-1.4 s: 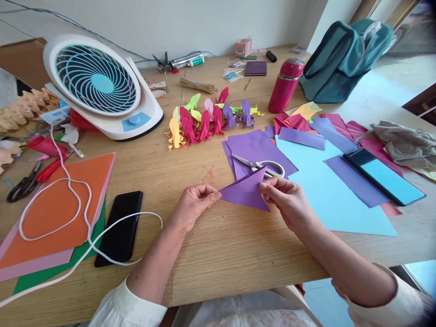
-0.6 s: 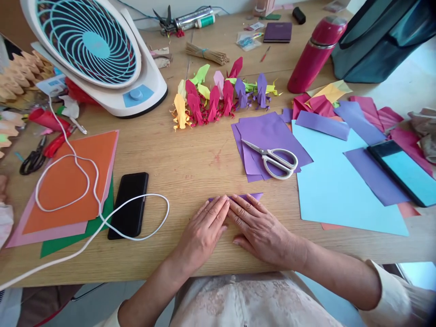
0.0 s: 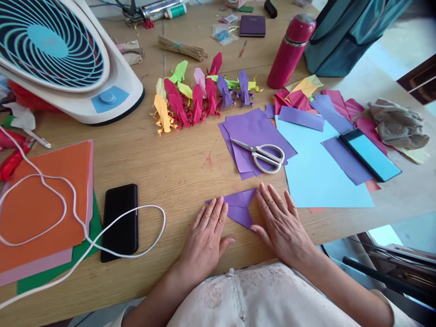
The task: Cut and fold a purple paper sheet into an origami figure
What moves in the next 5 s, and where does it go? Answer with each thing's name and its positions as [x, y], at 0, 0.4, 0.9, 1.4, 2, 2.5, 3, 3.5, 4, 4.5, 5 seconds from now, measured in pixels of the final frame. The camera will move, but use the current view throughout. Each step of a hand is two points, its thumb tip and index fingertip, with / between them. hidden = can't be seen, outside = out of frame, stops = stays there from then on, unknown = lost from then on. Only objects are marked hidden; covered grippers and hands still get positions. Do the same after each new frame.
folded purple paper: [239, 206] [237, 197] [234, 203] [233, 203] [234, 202] [237, 203] [237, 206] [237, 205] [227, 202] [226, 199] [224, 202]
left hand: [232, 234]/[228, 204] [231, 235]/[227, 208] [238, 241]/[231, 211] [239, 243]/[232, 213] [236, 239]/[233, 212] [236, 234]/[234, 211] [239, 229]/[234, 207] [241, 228]/[240, 200] [232, 228]/[236, 209] [232, 229]/[234, 208] [224, 215]/[218, 191]
right hand: [250, 225]/[256, 192] [226, 245]/[228, 209] [236, 222]/[237, 192] [237, 212]/[235, 184] [242, 206]/[238, 185] [258, 219]/[247, 210] [258, 219]/[247, 211] [257, 212]/[245, 205] [256, 199]/[244, 197] [252, 211]/[243, 210] [249, 214]/[237, 210]

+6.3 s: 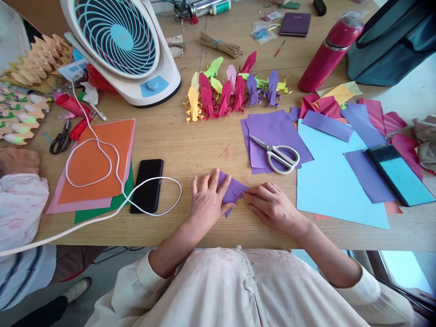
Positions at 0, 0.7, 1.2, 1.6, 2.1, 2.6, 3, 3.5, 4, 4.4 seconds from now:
folded purple paper: [231, 190] [232, 189] [234, 190] [232, 190] [230, 191] [231, 191] [229, 190] [231, 179] [230, 188] [229, 189]
left hand: [233, 203]/[230, 177] [238, 215]/[241, 187] [233, 203]/[233, 177] [227, 198]/[225, 173] [218, 191]/[216, 172] [220, 193]/[218, 173] [216, 193]/[217, 174] [217, 183]/[222, 178] [225, 189]/[225, 189] [214, 192]/[222, 194]
right hand: [252, 204]/[242, 196] [252, 203]/[243, 198] [256, 198]/[247, 194] [254, 196]/[245, 186] [252, 195]/[244, 184] [248, 195]/[244, 186] [243, 189]/[245, 191] [249, 184]/[250, 186] [246, 187]/[245, 176] [244, 188]/[241, 177]

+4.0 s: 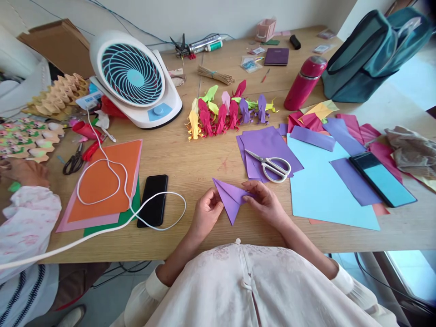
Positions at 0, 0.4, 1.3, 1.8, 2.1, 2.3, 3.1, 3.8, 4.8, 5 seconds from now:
folded purple paper: [230, 198] [229, 199] [228, 201] [230, 203] [230, 203] [229, 203] [232, 203] [234, 202] [244, 200] [244, 200]
left hand: [226, 199]/[226, 199] [216, 203]/[224, 204] [228, 194]/[224, 203] [231, 194]/[221, 206] [231, 194]/[222, 207] [231, 194]/[222, 207] [232, 197]/[223, 208] [237, 204]/[236, 213] [241, 216]/[245, 199] [242, 216]/[245, 198]
right hand: [245, 197]/[243, 187] [244, 198]/[240, 187] [248, 202]/[237, 193] [246, 210]/[241, 201] [246, 211]/[239, 201] [245, 212]/[240, 201] [248, 220]/[238, 213] [247, 223]/[238, 215] [271, 220]/[261, 215] [253, 217]/[244, 202]

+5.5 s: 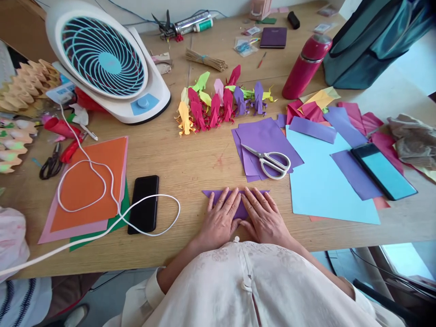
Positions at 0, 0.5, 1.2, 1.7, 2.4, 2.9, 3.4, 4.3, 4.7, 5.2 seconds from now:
folded purple paper: [239, 202] [241, 203] [241, 202] [238, 201] [235, 200] [233, 201] [234, 201] [244, 203] [247, 207] [244, 210]
left hand: [240, 218]/[241, 195] [238, 219]/[241, 196] [241, 220]/[238, 193] [242, 219]/[234, 192] [238, 218]/[235, 194] [229, 214]/[228, 193] [227, 214]/[225, 192] [241, 204]/[237, 202] [244, 206]/[235, 210] [242, 202]/[237, 207]
right hand: [240, 220]/[241, 194] [238, 221]/[246, 192] [250, 214]/[262, 187] [247, 223]/[246, 199] [240, 225]/[237, 203] [239, 216]/[238, 196] [240, 216]/[237, 197] [265, 200]/[272, 178] [249, 204]/[245, 197] [248, 205]/[242, 197]

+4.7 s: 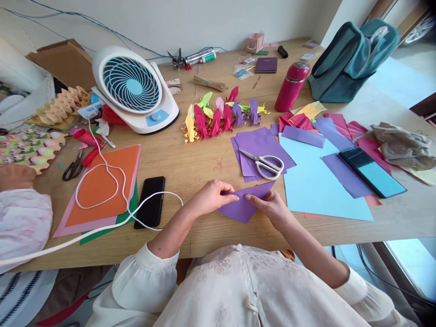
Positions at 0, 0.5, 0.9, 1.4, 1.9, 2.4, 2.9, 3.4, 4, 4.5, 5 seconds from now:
folded purple paper: [243, 202] [240, 204] [243, 196] [236, 193] [224, 203] [233, 203] stops
left hand: [240, 200]/[232, 205] [239, 197]/[234, 202] [242, 192]/[235, 198] [235, 190]/[223, 195] [224, 195]/[215, 199] [227, 189]/[225, 197] [221, 198]/[227, 197] [222, 201]/[227, 196] [222, 199]/[226, 196] [222, 200]/[227, 196] [220, 201]/[230, 195]
right hand: [244, 197]/[242, 194] [243, 198]/[239, 194] [239, 202]/[237, 200] [238, 211]/[247, 216] [250, 206]/[253, 214] [253, 188]/[250, 182] [249, 189]/[249, 184] [248, 189]/[249, 178] [245, 188]/[248, 180] [241, 195]/[237, 195] [239, 194]/[241, 193]

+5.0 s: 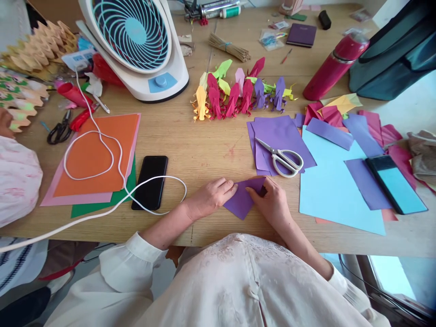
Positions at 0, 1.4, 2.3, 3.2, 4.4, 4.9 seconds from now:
left hand: [228, 192]/[239, 187] [229, 192]/[235, 186] [231, 196]/[238, 187] [235, 204]/[241, 196] [229, 216]/[246, 208] [229, 217]/[247, 210]
right hand: [250, 188]/[252, 187] [250, 197]/[239, 193] [256, 207]/[241, 198] stops

